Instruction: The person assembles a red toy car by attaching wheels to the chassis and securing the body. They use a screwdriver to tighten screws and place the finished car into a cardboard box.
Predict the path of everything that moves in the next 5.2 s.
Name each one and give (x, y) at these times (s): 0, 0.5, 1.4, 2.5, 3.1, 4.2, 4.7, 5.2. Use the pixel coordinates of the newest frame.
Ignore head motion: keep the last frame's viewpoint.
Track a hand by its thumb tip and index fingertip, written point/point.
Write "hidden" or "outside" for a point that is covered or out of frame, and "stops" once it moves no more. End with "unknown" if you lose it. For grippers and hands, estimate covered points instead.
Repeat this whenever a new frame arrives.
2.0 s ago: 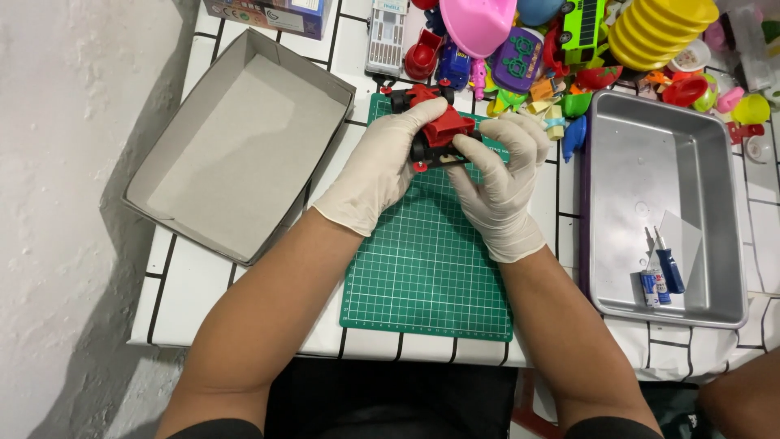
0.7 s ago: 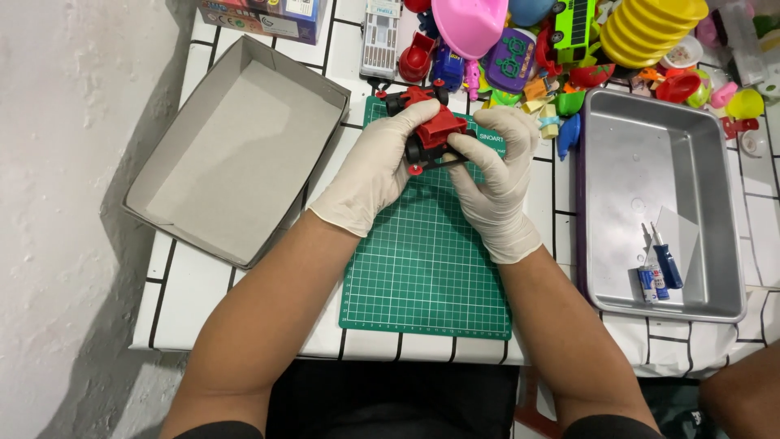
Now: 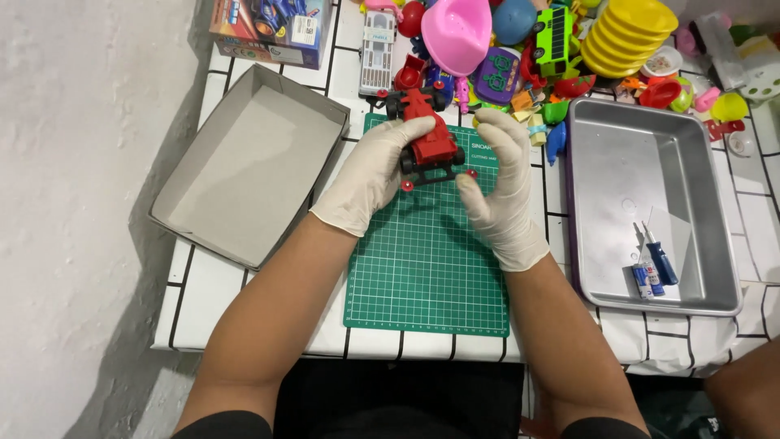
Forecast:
red toy car: (427, 134) (425, 182) (279, 146) (285, 165) (450, 239) stops
open gray cardboard box: (250, 166) (250, 166) (250, 166) (250, 166) (266, 163) (438, 223) stops
left hand: (446, 115)/(433, 116) (451, 185)/(419, 168) (286, 146)/(275, 129) (288, 169)/(290, 146) (211, 152)/(208, 138) (397, 243)/(371, 209) (398, 274)/(379, 227) (402, 279)/(384, 225)
right hand: (456, 174)/(480, 123) (433, 229)/(452, 185) (266, 209)/(290, 161) (274, 216)/(285, 196) (287, 208)/(308, 224) (493, 247)/(492, 251) (496, 270)/(495, 265) (506, 280)/(497, 262)

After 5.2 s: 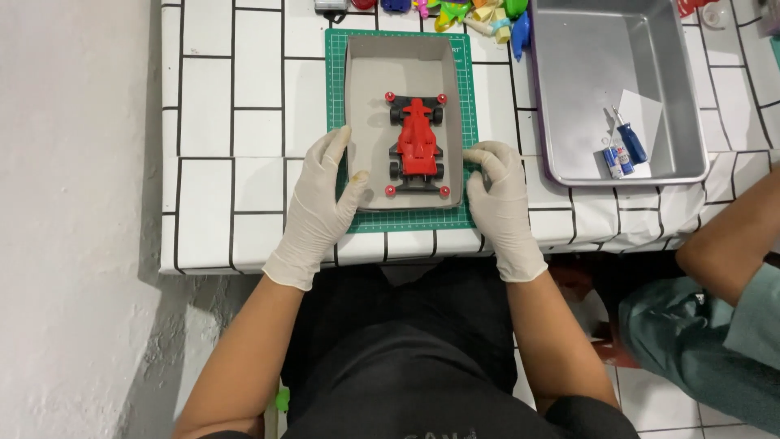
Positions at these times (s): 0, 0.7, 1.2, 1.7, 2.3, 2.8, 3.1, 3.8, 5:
sticker sheet with white back: (639, 123) (639, 123) (639, 123) (639, 123) (639, 123) (654, 110) (673, 91) (636, 99) (348, 101)
blue-handled screwdriver: (629, 139) (629, 139) (629, 139) (629, 139) hidden hidden hidden (661, 128) (614, 141)
left hand: (366, 170)/(344, 125) (359, 148)/(346, 115) (360, 144)/(348, 113) (538, 75)/(533, 41) (648, 119)/(644, 78) (685, 93)/(653, 66) (719, 61)/(675, 41) (669, 75)/(644, 48) (348, 86)/(336, 68)
right hand: (476, 175)/(464, 158) (481, 162)/(470, 139) (475, 174)/(465, 145) (573, 157)/(579, 109) (645, 151)/(668, 120) (662, 122)/(675, 105) (667, 113)/(683, 106) (701, 100)/(718, 44) (461, 165)/(459, 140)

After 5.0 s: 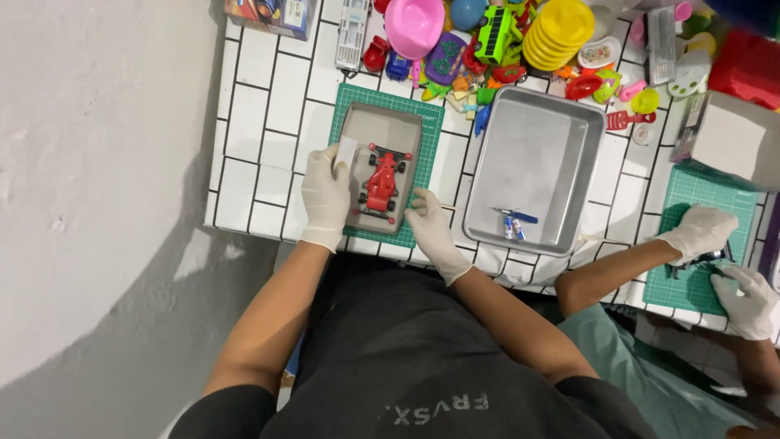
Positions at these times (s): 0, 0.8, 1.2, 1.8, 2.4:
red toy car: (383, 183) (383, 183) (383, 183) (452, 197) (531, 277)
open gray cardboard box: (377, 167) (377, 167) (378, 167) (451, 176) (539, 260)
sticker sheet with white back: (345, 155) (363, 184) (362, 186) (419, 192) (487, 255)
left hand: (341, 162)/(337, 147) (354, 178)/(342, 155) (340, 173)/(336, 163) (408, 170)/(407, 151) (507, 239)/(512, 217)
right hand: (407, 212)/(415, 192) (404, 201)/(414, 191) (400, 198)/(410, 199) (466, 221)/(471, 233) (546, 312)/(548, 342)

